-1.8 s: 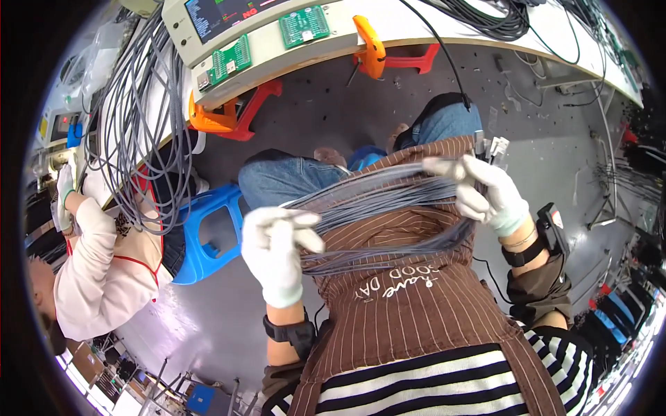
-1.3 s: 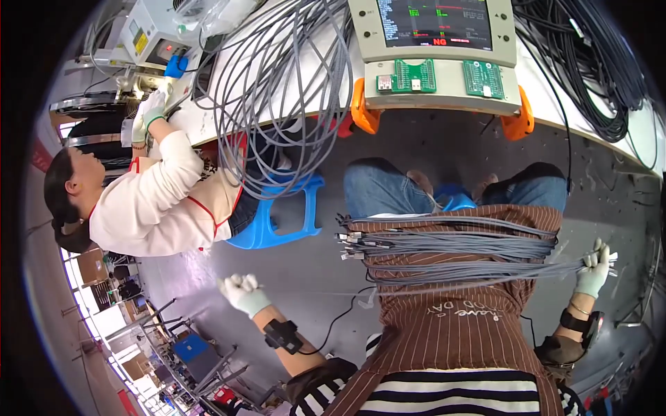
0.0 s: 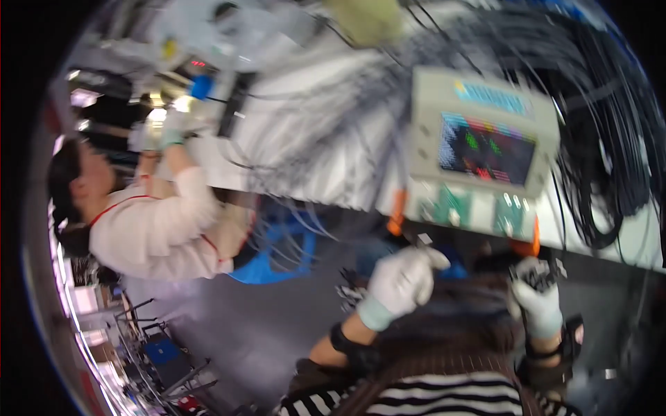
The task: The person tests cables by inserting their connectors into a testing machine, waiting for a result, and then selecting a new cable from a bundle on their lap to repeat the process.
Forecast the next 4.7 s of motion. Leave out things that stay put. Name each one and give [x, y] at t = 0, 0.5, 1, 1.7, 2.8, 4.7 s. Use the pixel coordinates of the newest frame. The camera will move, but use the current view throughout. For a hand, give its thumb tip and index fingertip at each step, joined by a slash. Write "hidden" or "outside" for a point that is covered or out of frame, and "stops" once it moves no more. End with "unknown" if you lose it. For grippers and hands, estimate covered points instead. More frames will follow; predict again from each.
small bunch of gray USB cables: [479, 324] [454, 324] [474, 312] [457, 303] [443, 324] [465, 338]
gray USB cable: hidden [459, 353] [471, 341] [479, 339] hidden hidden
left hand: [427, 253]/[441, 265] [416, 235]/[434, 265] [416, 224]/[438, 252] [418, 220]/[440, 241] [428, 219]/[437, 234] [188, 318]/[186, 317]
right hand: [513, 284]/[518, 279] [499, 281]/[501, 279] [504, 262]/[505, 264] [509, 237]/[501, 247] [501, 258]/[490, 271] [589, 320]/[590, 316]

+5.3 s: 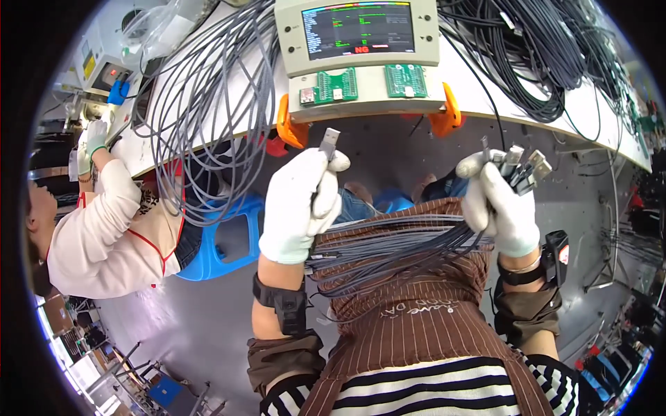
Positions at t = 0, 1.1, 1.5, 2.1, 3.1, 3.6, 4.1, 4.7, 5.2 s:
small bunch of gray USB cables: [411, 262] [392, 230] [386, 230] [376, 231] [373, 236] [452, 283] [441, 280] [432, 293] [437, 275]
gray USB cable: [359, 312] [387, 282] [384, 282] [381, 297] [386, 289] [391, 306] [417, 303] hidden hidden
gray USB cable: hidden hidden hidden hidden hidden [401, 219] [401, 219] [411, 210] [393, 303]
left hand: [316, 160]/[342, 164] [302, 122]/[336, 124] [305, 124]/[337, 126] [308, 117]/[338, 122] [309, 108]/[334, 125] [191, 268]/[196, 269] [349, 254]/[341, 238] [329, 229]/[335, 224] [174, 313]/[175, 310]
right hand: [490, 160]/[465, 160] [423, 126]/[415, 147] [424, 126]/[413, 147] [420, 106]/[408, 126] [409, 127]/[405, 147] [606, 217]/[604, 214] [571, 205]/[572, 214] [507, 217]/[499, 227] [573, 226]/[571, 227]

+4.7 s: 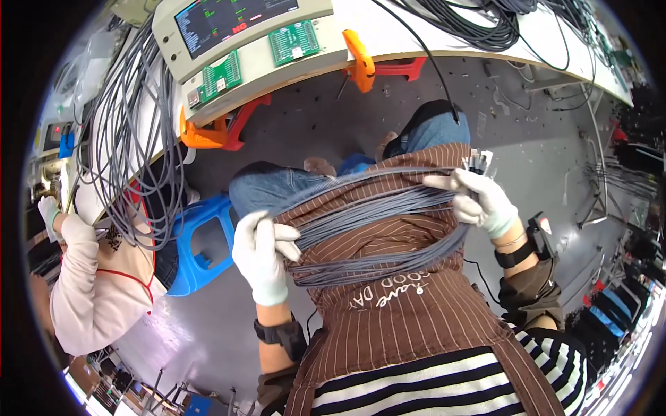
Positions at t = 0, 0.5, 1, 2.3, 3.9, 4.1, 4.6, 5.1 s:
small bunch of gray USB cables: [395, 265] [409, 239] [412, 243] [314, 225] [309, 249] [315, 253] [417, 246] [393, 262]
gray USB cable: [359, 177] [365, 279] [381, 274] [350, 268] [346, 288] [349, 290] [368, 278] hidden
gray USB cable: hidden [362, 187] [362, 187] [362, 187] [362, 187] [362, 187] [362, 187] [367, 163]
left hand: [265, 220]/[273, 213] [168, 334]/[169, 331] [197, 246]/[213, 236] [203, 137]/[242, 146] [196, 123]/[239, 122] [198, 124]/[238, 125] [197, 291]/[186, 287] [279, 216]/[279, 206]
right hand: [469, 166]/[460, 179] [553, 165]/[550, 166] [548, 143]/[533, 136] [329, 89]/[327, 109] [319, 133]/[315, 153] [325, 137]/[320, 156] [574, 148]/[568, 145] [460, 177]/[453, 180]

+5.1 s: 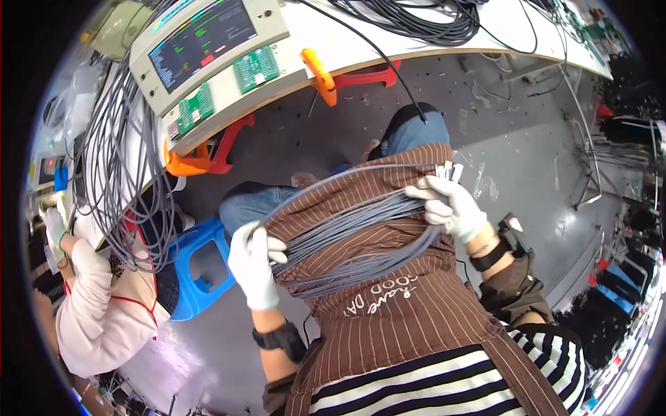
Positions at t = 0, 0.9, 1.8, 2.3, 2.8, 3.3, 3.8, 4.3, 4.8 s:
small bunch of gray USB cables: [375, 267] [401, 239] [319, 240] [298, 234] [299, 235] [294, 230] [294, 228] [314, 261] [383, 179]
gray USB cable: [343, 173] [326, 284] [351, 277] [328, 281] [328, 287] [329, 284] [329, 283] [333, 291] hidden
left hand: [260, 233]/[260, 223] [164, 306]/[176, 313] [179, 157]/[208, 160] [177, 155]/[208, 158] [176, 153]/[209, 148] [169, 149]/[209, 143] [176, 140]/[207, 141] [188, 170]/[218, 183] [312, 215]/[337, 225]
right hand: [433, 176]/[426, 180] [533, 113]/[526, 113] [298, 108]/[292, 138] [291, 102]/[274, 127] [288, 89]/[274, 108] [276, 85]/[268, 107] [269, 87]/[272, 112] [293, 179]/[291, 163] [327, 248]/[310, 202]

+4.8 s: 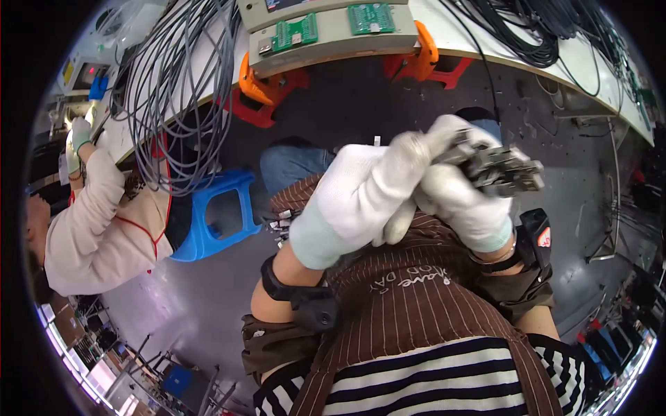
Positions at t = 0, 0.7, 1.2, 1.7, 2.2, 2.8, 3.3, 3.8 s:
small bunch of gray USB cables: [458, 156] [440, 214] [472, 231] [416, 264] [402, 262] [399, 259] [404, 256] [404, 256]
large bundle of gray USB cables: [284, 223] [284, 223] [284, 223] [284, 223] [284, 223] [357, 162] [355, 155] [394, 149]
left hand: [419, 152]/[428, 174] [209, 281]/[201, 278] [425, 267]/[429, 237] [330, 295]/[319, 294] [324, 288]/[319, 275] [298, 255]/[293, 253] [326, 219]/[368, 200] [236, 174]/[246, 186]
right hand: [426, 187]/[418, 141] [613, 147]/[604, 141] [636, 159]/[622, 144] [536, 239]/[534, 242] [515, 221]/[522, 227] [426, 162]/[427, 152] [355, 162]/[347, 153] [505, 159]/[498, 142]

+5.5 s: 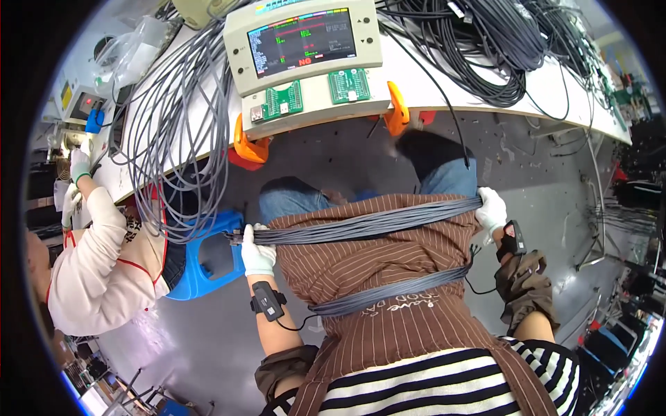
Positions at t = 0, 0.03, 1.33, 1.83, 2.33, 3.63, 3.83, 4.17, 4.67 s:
gray USB cable: hidden hidden hidden hidden hidden [382, 308] [381, 308] [318, 267] [370, 319]
left hand: [245, 227]/[252, 227] [246, 227]/[253, 227] [244, 239]/[258, 251] [236, 249]/[248, 257] [229, 250]/[240, 249] [300, 233]/[294, 231] [297, 239]/[292, 238] [188, 293]/[193, 285] [145, 334]/[142, 327]
right hand: [480, 203]/[475, 191] [480, 204]/[476, 192] [483, 200]/[477, 186] [473, 194]/[470, 178] [482, 207]/[479, 194] [424, 220]/[420, 228] [423, 223]/[417, 231] [418, 204]/[402, 203] [556, 249]/[536, 261]

